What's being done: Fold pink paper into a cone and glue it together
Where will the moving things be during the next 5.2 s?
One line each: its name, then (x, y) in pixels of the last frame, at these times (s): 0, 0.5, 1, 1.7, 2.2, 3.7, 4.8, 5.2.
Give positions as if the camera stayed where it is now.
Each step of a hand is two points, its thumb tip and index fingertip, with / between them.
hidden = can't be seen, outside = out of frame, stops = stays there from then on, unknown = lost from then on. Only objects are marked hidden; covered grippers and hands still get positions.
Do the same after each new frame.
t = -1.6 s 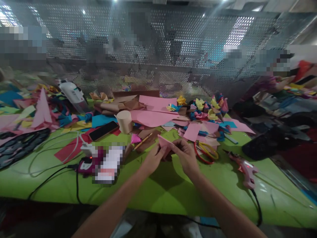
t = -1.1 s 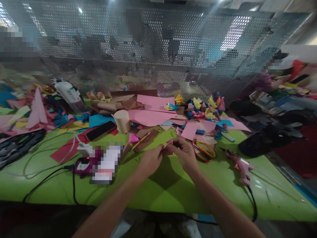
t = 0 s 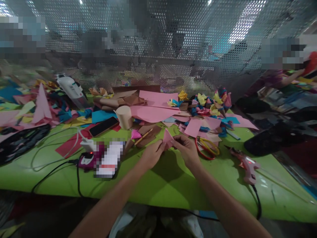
folded pink paper triangle: (168, 139) (168, 148) (166, 140) (165, 140) (164, 138) (163, 139) (163, 135) (156, 130)
folded pink paper triangle: hidden hidden hidden hidden hidden (176, 138) (169, 150) (169, 150)
left hand: (165, 143)/(164, 150) (164, 142)/(165, 137) (160, 140)/(160, 141) (159, 138)/(158, 144) (161, 137)/(159, 144) (159, 135)/(158, 137) (158, 135)/(157, 136) (152, 132)/(149, 132)
right hand: (170, 141)/(171, 142) (170, 145)/(168, 146) (169, 143)/(170, 143) (168, 142)/(172, 148) (170, 142)/(171, 146) (177, 135)/(178, 140) (167, 143)/(169, 147) (176, 136)/(174, 137)

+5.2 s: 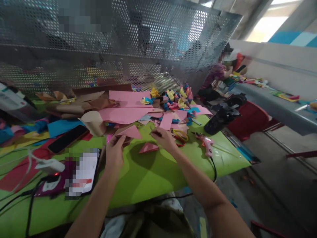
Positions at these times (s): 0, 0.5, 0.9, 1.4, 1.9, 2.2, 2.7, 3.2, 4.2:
pink hot glue gun: (207, 143) (207, 143) (207, 143) (207, 144) (219, 139) (182, 122) (154, 143) stops
folded pink paper triangle: (132, 133) (138, 135) (136, 134) (136, 133) (135, 134) (134, 135) (134, 137) (137, 138) (137, 137)
left hand: (127, 135)/(124, 136) (132, 137)/(129, 138) (132, 138)/(130, 139) (130, 136)/(127, 137) (130, 137)/(127, 138) (129, 138)/(128, 139) (132, 138)/(131, 143) (135, 139)/(132, 143) (135, 140)/(132, 143)
right hand: (152, 134)/(150, 135) (166, 128)/(163, 126) (186, 125)/(186, 121) (206, 147)/(211, 147) (209, 148)/(209, 143) (176, 134)/(177, 128) (151, 152)/(153, 152) (147, 154)/(147, 153) (147, 154)/(148, 153)

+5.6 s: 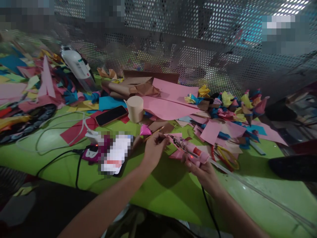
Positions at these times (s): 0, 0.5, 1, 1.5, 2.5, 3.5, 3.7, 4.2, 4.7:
pink hot glue gun: (194, 153) (193, 152) (196, 152) (196, 153) (197, 151) (197, 150) (198, 151) stops
right hand: (184, 161)/(181, 159) (185, 160)/(182, 160) (190, 160)/(187, 164) (190, 159)/(188, 165) (190, 157)/(188, 163) (190, 156)/(190, 165) (191, 156)/(190, 165) stops

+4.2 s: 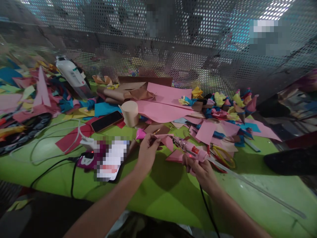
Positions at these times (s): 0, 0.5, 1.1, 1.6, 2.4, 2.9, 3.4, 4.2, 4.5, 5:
pink hot glue gun: (194, 151) (195, 151) (194, 150) (195, 149) (196, 149) (194, 150) (202, 147) (285, 192) (271, 182) (274, 189)
folded pink paper triangle: (167, 140) (167, 140) (167, 139) (166, 139) (166, 139) (167, 140) (165, 138) (166, 135) (165, 135) (162, 135)
left hand: (161, 139)/(159, 140) (161, 138)/(158, 140) (161, 138)/(159, 139) (161, 138)/(158, 139) (160, 137)/(158, 139) (162, 138)/(159, 140) (160, 136)/(157, 137) (160, 136)/(154, 133) stops
right hand: (187, 157)/(187, 166) (188, 155)/(189, 166) (187, 155)/(189, 165) (189, 154)/(190, 165) (189, 154)/(191, 165) (188, 156)/(189, 165) (197, 151)/(192, 162) (285, 181)/(265, 191) (267, 180)/(271, 195) (191, 156)/(184, 153)

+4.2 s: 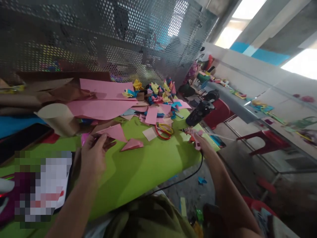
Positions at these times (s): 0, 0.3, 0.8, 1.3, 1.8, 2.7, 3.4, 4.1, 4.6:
folded pink paper triangle: (114, 132) (113, 132) (111, 133) (112, 134) (121, 138) (125, 138) stops
left hand: (108, 135)/(101, 135) (106, 135)/(99, 137) (106, 136)/(100, 136) (107, 136)/(103, 140) (118, 141)/(116, 140) (120, 141)/(119, 141) stops
right hand: (194, 131)/(190, 142) (189, 135)/(193, 143) (143, 141)/(138, 141) (138, 149)/(137, 145) (130, 137)/(132, 135) (131, 136)/(135, 136) (132, 136)/(136, 137) (133, 136)/(135, 137) (132, 136)/(135, 133)

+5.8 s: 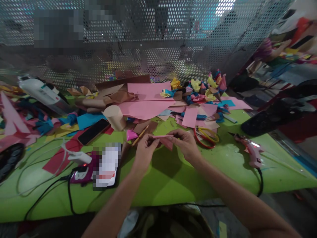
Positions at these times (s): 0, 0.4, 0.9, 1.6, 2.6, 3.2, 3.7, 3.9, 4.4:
right hand: (167, 137)/(167, 137) (168, 136)/(168, 138) (169, 138)/(170, 140) (167, 141)/(170, 142) (170, 140)/(171, 142) (168, 142)/(170, 143) (169, 141)/(170, 142) (170, 140)/(171, 141) (173, 138)/(174, 140)

